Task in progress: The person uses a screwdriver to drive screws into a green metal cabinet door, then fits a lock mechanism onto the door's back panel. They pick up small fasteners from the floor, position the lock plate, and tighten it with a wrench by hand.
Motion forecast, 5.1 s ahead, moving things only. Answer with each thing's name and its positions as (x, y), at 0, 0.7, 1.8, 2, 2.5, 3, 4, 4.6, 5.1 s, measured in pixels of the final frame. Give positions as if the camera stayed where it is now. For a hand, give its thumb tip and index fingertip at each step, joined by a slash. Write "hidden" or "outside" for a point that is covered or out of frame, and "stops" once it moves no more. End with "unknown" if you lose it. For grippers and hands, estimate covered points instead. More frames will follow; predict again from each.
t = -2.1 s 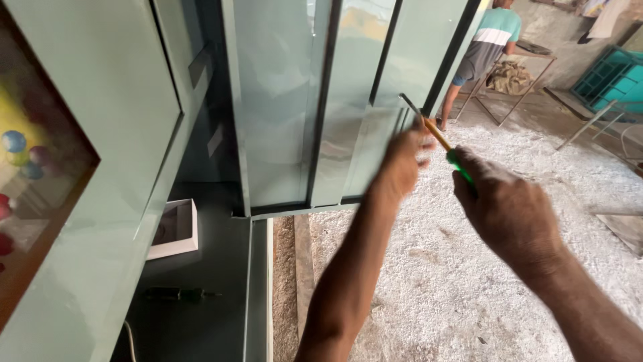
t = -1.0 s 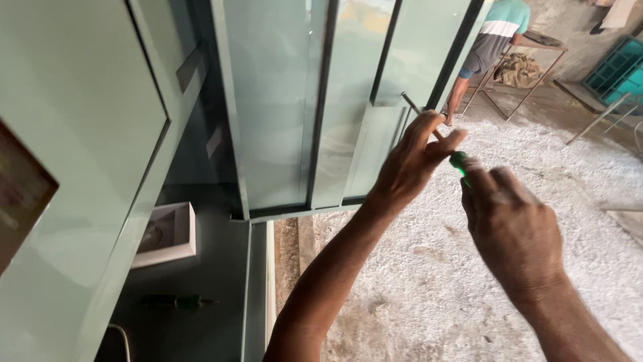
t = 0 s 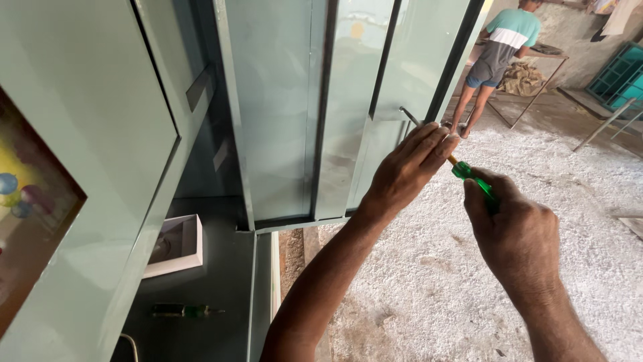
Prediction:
left hand: (439, 154)/(455, 136) (440, 164)/(452, 147) (442, 160)/(447, 146) (441, 159)/(447, 146) (444, 153)/(453, 137) (441, 159)/(447, 145) (438, 157)/(447, 147) (441, 147)/(449, 140) (444, 146)/(448, 134)
right hand: (474, 194)/(480, 179) (468, 199)/(474, 182) (464, 203)/(468, 183) (463, 206)/(468, 183) (472, 194)/(470, 169) (458, 200)/(455, 177) (458, 204)/(437, 169) (473, 189)/(469, 158) (463, 213)/(479, 166)

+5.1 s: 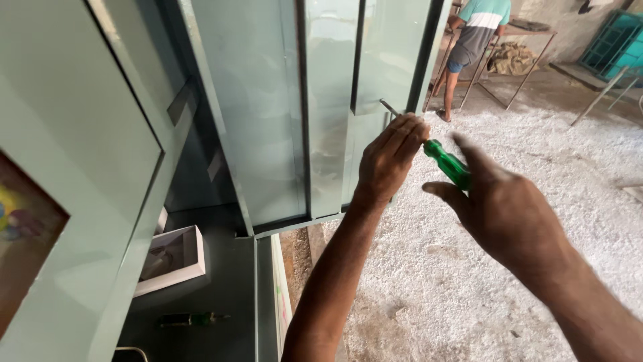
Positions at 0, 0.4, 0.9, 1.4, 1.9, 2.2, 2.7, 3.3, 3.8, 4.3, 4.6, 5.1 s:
green-handled screwdriver with yellow shaft: (429, 145) (435, 143) (433, 149) (420, 167) (422, 169) (423, 170) (430, 147) (426, 140) (422, 135) (445, 147) (430, 140) (430, 145)
left hand: (425, 135)/(427, 123) (433, 136)/(427, 130) (426, 140)/(434, 128) (384, 124)/(386, 116) (392, 121)/(387, 110) (391, 122)/(387, 110) (389, 116)/(393, 111) (395, 112)/(407, 112) (411, 140)/(385, 121) (446, 148)/(452, 133) (435, 150)/(449, 130) (433, 149)/(438, 139)
right hand: (449, 199)/(460, 152) (461, 194)/(472, 161) (444, 180)/(447, 161) (432, 199)/(439, 182) (428, 205)/(438, 185) (429, 203)/(438, 185) (445, 179)/(452, 166) (435, 177)/(459, 150) (447, 176)/(444, 153) (458, 182)/(478, 159) (455, 182)/(450, 154) (441, 172)/(445, 151)

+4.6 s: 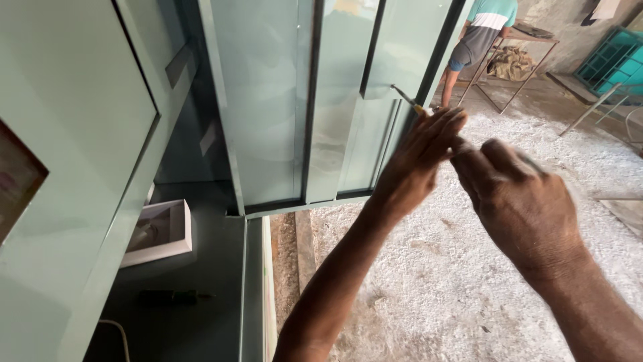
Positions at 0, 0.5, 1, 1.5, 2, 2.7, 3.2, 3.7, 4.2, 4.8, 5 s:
green-handled screwdriver with yellow shaft: (442, 131) (442, 135) (444, 145) (447, 148) (431, 156) (436, 129) (443, 127) (447, 131) (437, 137) (450, 129) (444, 130)
left hand: (445, 141)/(462, 121) (443, 141)/(449, 130) (392, 105)/(398, 102) (400, 103)/(401, 95) (395, 102)/(397, 95) (401, 106)/(381, 88) (441, 125)/(452, 105) (441, 123)/(451, 109) (434, 127)/(441, 112) (440, 117)/(442, 105) (437, 120)/(440, 106)
right hand: (463, 176)/(460, 146) (451, 164)/(457, 143) (460, 177)/(469, 161) (465, 179)/(469, 165) (440, 188)/(444, 161) (463, 168)/(465, 137) (464, 161)/(465, 135) (491, 174)/(480, 145) (476, 174)/(438, 137) (478, 175)/(484, 156) (455, 168)/(455, 132)

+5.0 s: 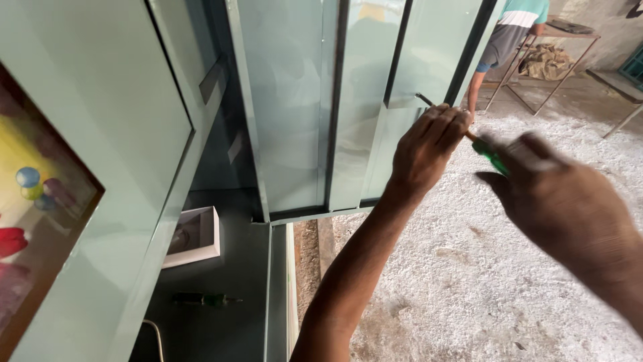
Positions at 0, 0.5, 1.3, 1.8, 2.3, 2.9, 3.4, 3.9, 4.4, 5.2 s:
green-handled screwdriver with yellow shaft: (472, 139) (474, 140) (442, 300) (445, 352) (431, 348) (544, 157) (569, 12) (541, 19) outside outside
left hand: (464, 128)/(467, 114) (422, 110)/(427, 88) (417, 98)/(412, 102) (423, 111)/(443, 88) (252, 247)/(252, 251) (365, 160)/(373, 128) outside outside outside outside
right hand: (484, 178)/(484, 141) (502, 177)/(491, 154) (453, 298)/(451, 290) (474, 361)/(469, 356) (439, 347)/(442, 339) (538, 219)/(560, 209) (571, 59)/(616, 63) (532, 61)/(566, 64) (550, 33)/(603, 14) (595, 3)/outside

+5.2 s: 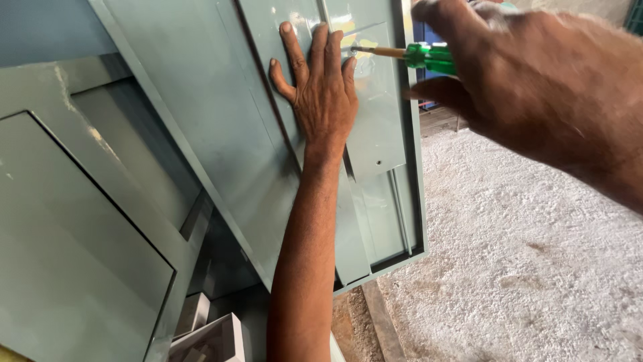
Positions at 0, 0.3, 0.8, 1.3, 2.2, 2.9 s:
green-handled screwdriver with yellow shaft: (407, 54) (403, 45) (419, 55) (423, 74) (428, 98) (434, 91)
left hand: (351, 59)/(336, 33) (369, 58)/(371, 21) (392, 56)/(386, 46) (380, 52)/(392, 19) (355, 56)/(344, 33) (357, 57)/(345, 35)
right hand: (458, 79)/(435, 62) (472, 71)/(430, 54) (462, 92)/(517, 62) (456, 51)/(465, 54) (452, 134)/(442, 101) (459, 124)/(453, 95)

